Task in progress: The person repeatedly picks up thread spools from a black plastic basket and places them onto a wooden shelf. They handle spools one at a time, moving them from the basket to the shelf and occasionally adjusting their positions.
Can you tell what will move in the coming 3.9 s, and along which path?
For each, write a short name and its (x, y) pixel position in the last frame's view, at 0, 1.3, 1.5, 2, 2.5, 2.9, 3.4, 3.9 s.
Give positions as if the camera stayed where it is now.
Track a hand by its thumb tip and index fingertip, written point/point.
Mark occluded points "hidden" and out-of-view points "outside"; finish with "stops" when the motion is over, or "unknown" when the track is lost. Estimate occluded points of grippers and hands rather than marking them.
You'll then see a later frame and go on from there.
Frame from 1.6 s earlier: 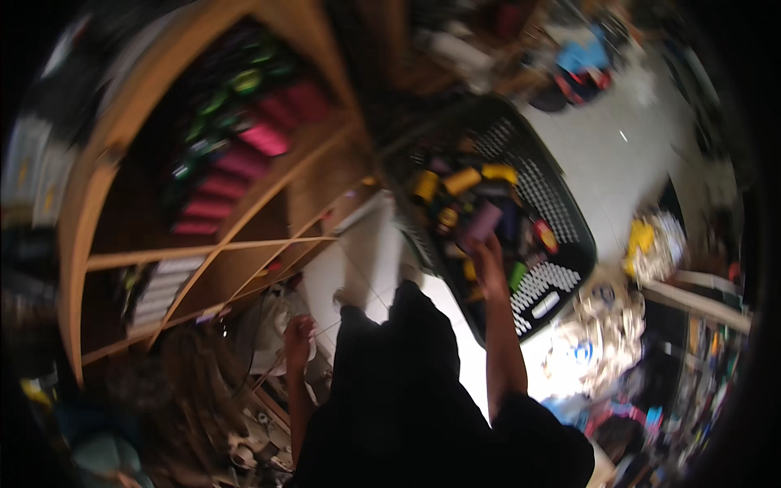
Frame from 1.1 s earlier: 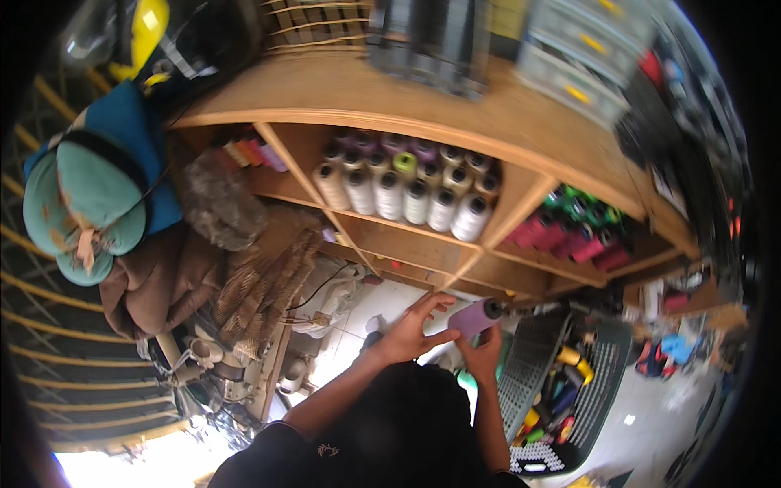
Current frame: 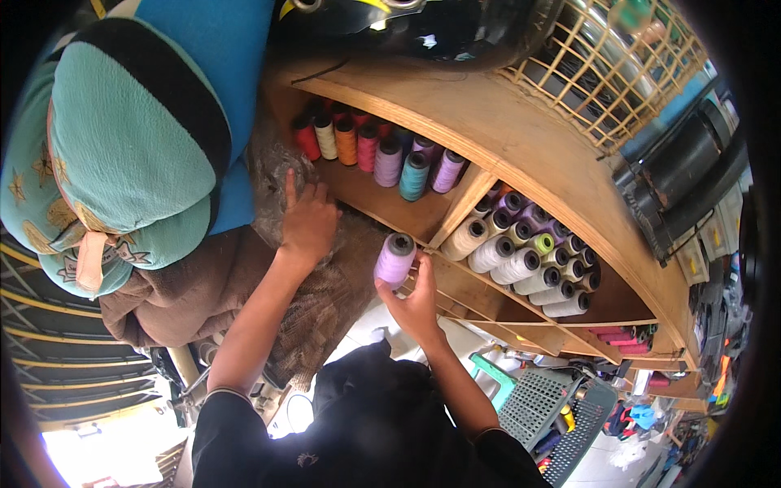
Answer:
lavender thread spool: (395, 260) (438, 196) (434, 194) (440, 188) stops
left hand: (336, 217)/(333, 189) (439, 218)/(423, 199) (429, 219)/(418, 203) (425, 219)/(423, 203) (421, 215)/(419, 204) (412, 255)/(404, 258) (387, 334)/(387, 332) (385, 345)/(383, 341)
right hand: (380, 283)/(407, 252) (399, 267)/(427, 239) (404, 236)/(434, 220) (389, 220)/(433, 212) (383, 228)/(425, 211) (438, 335)/(446, 325) (527, 443)/(530, 445) (528, 412)/(529, 413)

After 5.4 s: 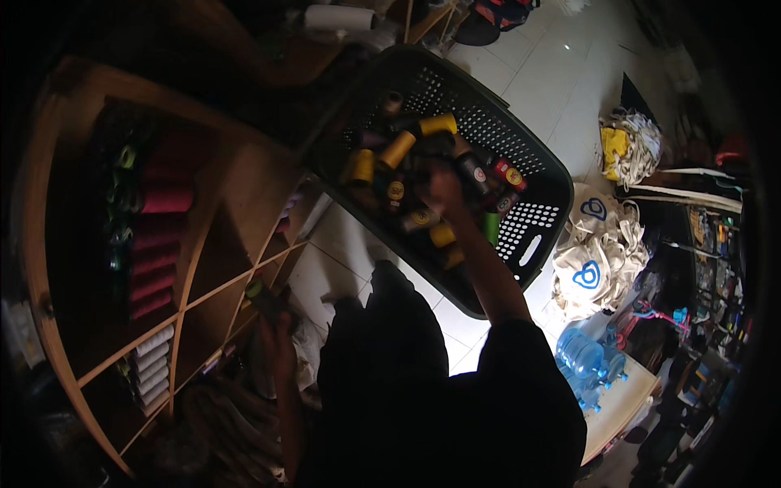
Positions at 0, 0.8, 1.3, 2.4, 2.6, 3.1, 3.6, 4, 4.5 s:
grey thread spool with lime core: (264, 303) (199, 396) (178, 453) (159, 439) (157, 435) (160, 443) stops
teal thread spool: hidden (266, 335) (195, 430) (170, 425) (167, 422) (168, 431) (164, 423) stops
left hand: (280, 314)/(267, 301) (225, 383)/(214, 375) (195, 439)/(188, 435) (172, 449)/(176, 443) (181, 443)/(175, 433) (171, 439)/(175, 430) (170, 428)/(178, 426) stops
right hand: (422, 183)/(428, 167) (277, 357)/(259, 333) (208, 441)/(186, 431) (174, 431)/(166, 423) (173, 428)/(161, 419) (172, 432)/(163, 426) stops

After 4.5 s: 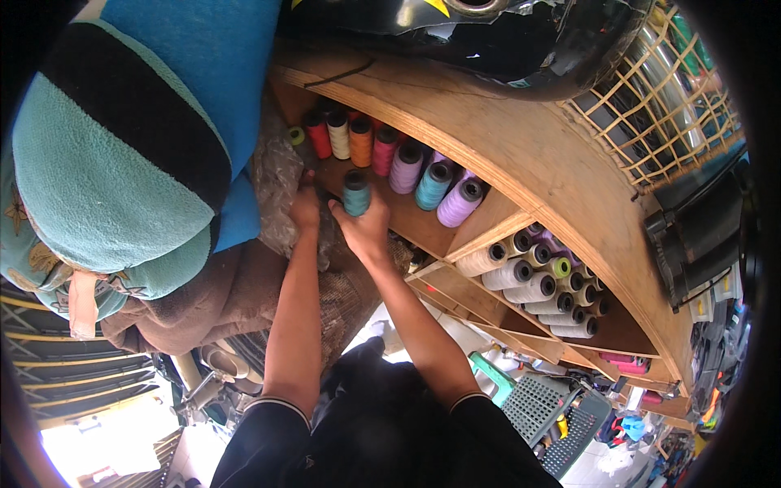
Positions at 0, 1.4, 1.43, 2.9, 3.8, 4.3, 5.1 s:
teal thread spool: (355, 194) (329, 154) (329, 154) hidden hidden hidden hidden
left hand: (311, 170)/(300, 168) (318, 170)/(307, 174) (319, 169)/(307, 174) (438, 327)/(430, 326) (389, 351)/(381, 352) (393, 351)/(384, 351) (491, 377)/(489, 365)
right hand: (336, 203)/(352, 191) (332, 175)/(349, 157) (334, 176)/(350, 158) (495, 374)/(499, 380) (502, 435)/(517, 430) (530, 440)/(532, 449) (536, 469)/(536, 475)

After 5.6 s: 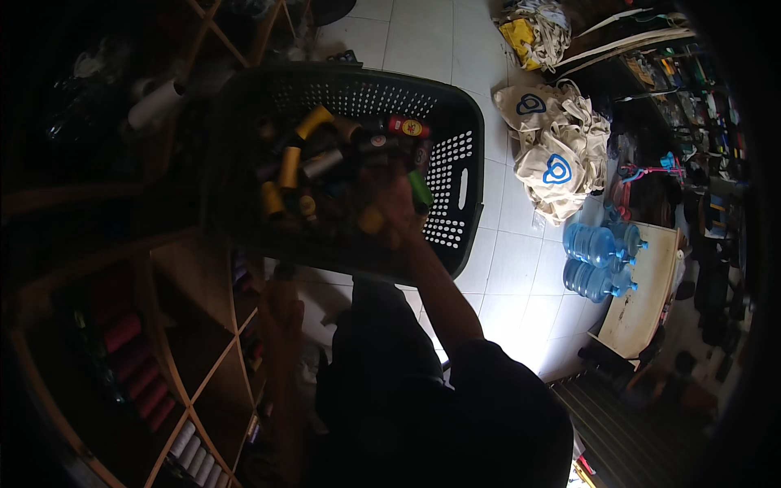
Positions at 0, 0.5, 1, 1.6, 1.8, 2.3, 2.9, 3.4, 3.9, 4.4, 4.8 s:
tan thread spool: (282, 281) (258, 320) (238, 355) (253, 456) (262, 484) outside outside stops
dark red thread spool: hidden hidden (387, 199) (256, 425) (258, 475) outside outside outside outside stops
left hand: (298, 304)/(268, 283) (266, 355)/(252, 339) (254, 367)/(256, 346) (260, 449)/(250, 448) (264, 476)/(259, 479) outside outside outside outside outside outside
right hand: (359, 187)/(373, 170) (389, 158)/(404, 149) (401, 187)/(382, 167) (277, 428)/(254, 408) (272, 470)/(253, 467) outside (257, 487)/(242, 483) (251, 486)/(229, 482) outside outside outside

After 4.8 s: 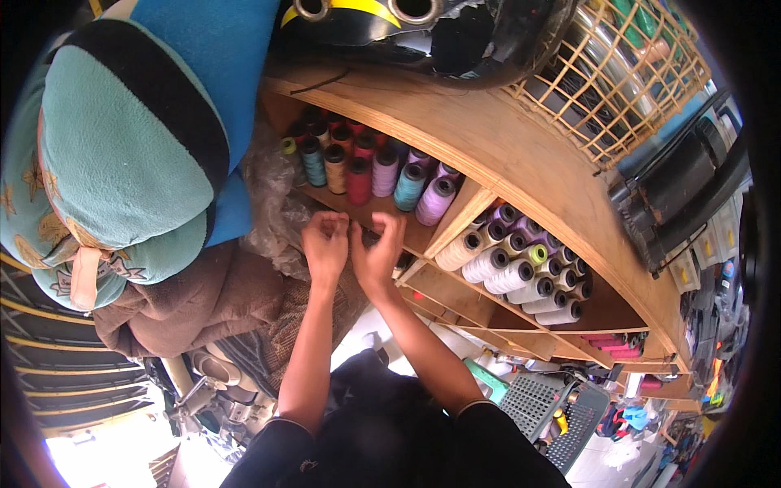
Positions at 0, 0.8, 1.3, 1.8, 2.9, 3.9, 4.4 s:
brown thread spool: hidden hidden hidden hidden hidden (518, 459) (566, 443)
yellow thread spool: (517, 454) (517, 454) (517, 454) (517, 454) (517, 442) (522, 436) hidden
left hand: (343, 219)/(341, 219) (400, 332)/(397, 328) (369, 357)/(360, 353) (374, 359)/(364, 355) (381, 353)/(371, 347) (397, 361)/(390, 355) (549, 432)/(569, 412)
right hand: (359, 228)/(376, 221) (516, 421)/(519, 425) (507, 454)/(508, 464) (528, 438)/(531, 448) (504, 435)/(508, 439) (518, 456)/(522, 459) (570, 455)/(579, 449)

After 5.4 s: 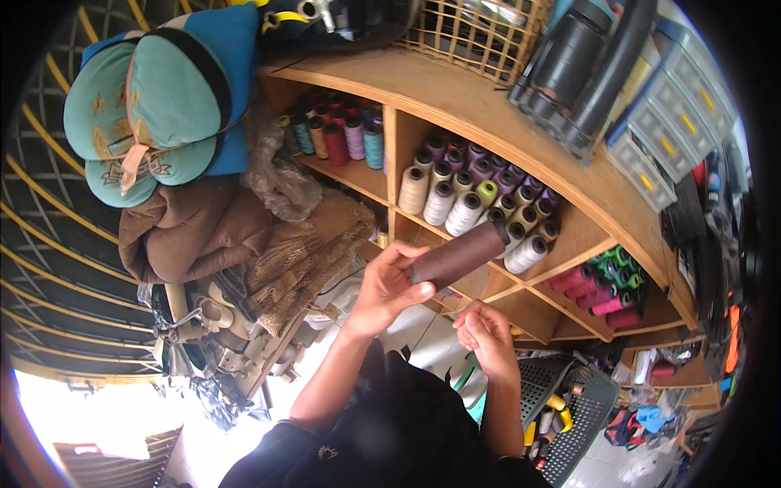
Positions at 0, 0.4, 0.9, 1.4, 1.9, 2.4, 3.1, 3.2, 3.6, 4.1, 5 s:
brown thread spool: (458, 256) (400, 269) (372, 256) (370, 215) (354, 219) (355, 193) (366, 159) (367, 160) (362, 155) (358, 156) hidden
left hand: (432, 287)/(427, 252) (376, 291)/(377, 256) (340, 270)/(346, 229) (353, 239)/(340, 214) (319, 239)/(318, 214) (344, 218)/(331, 199) (358, 178)/(351, 168) (356, 176)/(351, 168) (357, 177)/(350, 168) (357, 177)/(344, 172) (356, 314)/(351, 312)
right hand: (471, 312)/(459, 328) (426, 231)/(428, 242) (395, 224)/(400, 239) (393, 217)/(400, 222) (383, 219)/(381, 228) (349, 208)/(380, 192) (354, 168)/(376, 159) (355, 169)/(376, 160) (354, 169)/(373, 160) (344, 185)/(362, 178) (505, 437)/(505, 441)

